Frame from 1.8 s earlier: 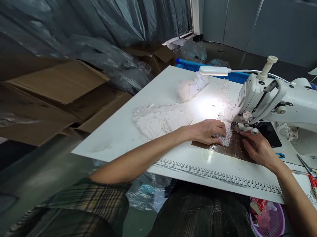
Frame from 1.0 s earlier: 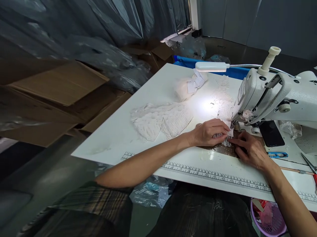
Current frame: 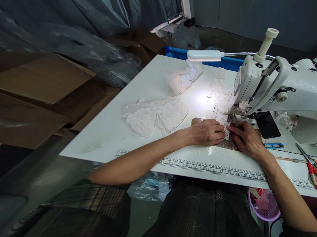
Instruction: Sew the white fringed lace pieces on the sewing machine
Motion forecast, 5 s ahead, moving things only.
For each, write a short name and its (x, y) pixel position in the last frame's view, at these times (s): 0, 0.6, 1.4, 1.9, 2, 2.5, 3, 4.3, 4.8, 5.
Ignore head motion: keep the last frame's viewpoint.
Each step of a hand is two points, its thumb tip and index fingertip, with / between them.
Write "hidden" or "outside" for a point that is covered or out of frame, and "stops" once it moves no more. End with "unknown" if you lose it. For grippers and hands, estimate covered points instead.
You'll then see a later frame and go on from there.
white fringed lace piece: (224, 126) (223, 121) (220, 115) (220, 110) (220, 110) (219, 104) (219, 104) (220, 106) stops
white fringed lace piece: hidden hidden hidden hidden hidden hidden hidden (173, 115) (171, 115) (183, 113)
left hand: (224, 137)/(221, 138) (222, 140)/(223, 135) (224, 140)/(226, 130) (224, 139)/(227, 125) (224, 138)/(227, 124) (225, 139)/(228, 121) (225, 137)/(228, 117) (184, 94)/(182, 91) (172, 111)/(168, 118) (192, 122)/(189, 127)
right hand: (234, 135)/(226, 127) (233, 134)/(225, 127) (233, 133)/(226, 124) (232, 133)/(226, 125) (232, 132)/(226, 125) (240, 120)/(236, 129) (237, 128)/(233, 126) (235, 133)/(232, 127) stops

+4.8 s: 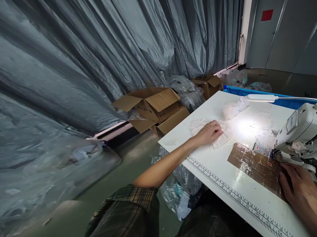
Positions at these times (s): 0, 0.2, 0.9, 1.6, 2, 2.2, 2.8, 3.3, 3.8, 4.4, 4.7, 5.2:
white fringed lace piece: (221, 135) (232, 136) (254, 170) (269, 174) (257, 166) (250, 161) (253, 164) (251, 163) (253, 163) (252, 163) (252, 161) (253, 165)
left hand: (223, 132)/(218, 137) (238, 145)/(234, 149) (251, 156)/(244, 155) (258, 166)/(259, 165) (263, 157)/(260, 151) (257, 160)/(254, 146) (257, 159)/(253, 144) (255, 158)/(251, 144) (256, 158)/(251, 144) (255, 155)/(250, 142) (255, 149)/(256, 145) (260, 165)/(262, 163)
right hand: (280, 173)/(276, 164) (279, 172)/(275, 164) (274, 175)/(275, 178) (283, 169)/(288, 166) (267, 165)/(261, 154) (272, 161)/(266, 154) (269, 168)/(263, 156) (271, 170)/(262, 159) (273, 172)/(263, 161) (269, 178)/(258, 169) stops

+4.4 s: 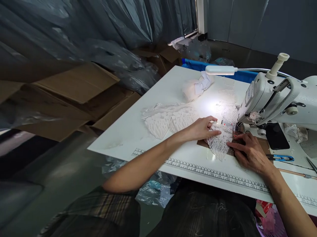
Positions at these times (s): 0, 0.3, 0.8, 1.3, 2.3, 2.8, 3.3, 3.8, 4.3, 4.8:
white fringed lace piece: (220, 140) (220, 139) (221, 142) (225, 140) (227, 141) (228, 139) (229, 133) (228, 129) (232, 133) (232, 135)
left hand: (222, 133)/(217, 121) (222, 127)/(222, 123) (227, 141)/(229, 138) (232, 138)/(232, 132) (232, 137)/(233, 134) (231, 139)/(233, 134) (234, 134)/(234, 127) (229, 116)/(231, 113) (233, 140)/(232, 138) (236, 139)/(234, 136)
right hand: (235, 149)/(226, 144) (235, 149)/(226, 144) (235, 149)/(226, 144) (239, 146)/(230, 140) (239, 144)/(231, 139) (239, 143)/(232, 136) (238, 139)/(234, 131) (245, 142)/(241, 131) (247, 141)/(241, 135) (239, 138)/(237, 141)

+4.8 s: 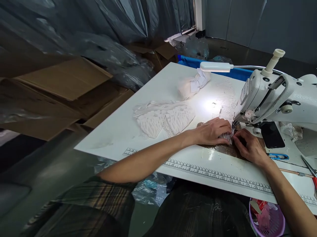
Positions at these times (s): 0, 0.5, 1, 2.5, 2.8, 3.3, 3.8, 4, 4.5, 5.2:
white fringed lace piece: (227, 134) (229, 131) (228, 132) (229, 133) (230, 129) (227, 125) (226, 121) (226, 120) (226, 116) (226, 113)
left hand: (231, 138)/(230, 135) (229, 137)/(226, 137) (230, 133)/(230, 133) (228, 141)/(225, 142) (226, 145)/(223, 143) (225, 145)/(225, 141) (226, 143)/(227, 136) (226, 143)/(227, 135) (227, 143)/(227, 132) (229, 143)/(230, 128)
right hand: (234, 137)/(233, 140) (233, 146)/(231, 137) (235, 137)/(232, 133) (237, 141)/(230, 134) (236, 142)/(229, 136) (236, 140)/(229, 132) (236, 138)/(230, 130) (237, 138)/(231, 130) (236, 138)/(231, 130) (242, 131)/(240, 130)

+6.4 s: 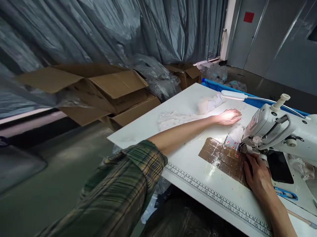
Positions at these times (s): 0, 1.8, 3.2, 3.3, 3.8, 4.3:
white fringed lace piece: hidden (231, 182) (221, 160) stops
left hand: (240, 118)/(240, 118) (234, 166)/(237, 153) (227, 154)/(225, 140) (224, 152)/(225, 141) (223, 152)/(223, 141) (223, 156)/(224, 144)

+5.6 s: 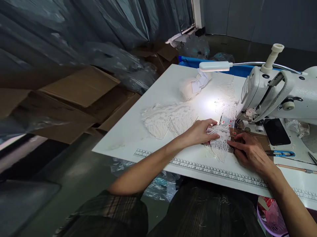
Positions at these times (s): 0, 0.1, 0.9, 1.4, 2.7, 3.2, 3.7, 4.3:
white fringed lace piece: (219, 140) (219, 140) (221, 142) (223, 141) (225, 137) (228, 137) (228, 131) (230, 128)
left hand: (220, 136)/(218, 124) (219, 135)/(217, 124) (227, 142)/(228, 134) (229, 136)/(229, 130) (232, 133)/(234, 128) (230, 135)/(233, 132) (233, 131)/(233, 126) (230, 139)/(228, 136)
right hand: (235, 147)/(226, 143) (236, 147)/(226, 142) (236, 147)/(226, 142) (236, 145)/(227, 139) (237, 141)/(231, 135) (237, 139)/(231, 132) (237, 137)/(232, 128) (247, 136)/(244, 132)

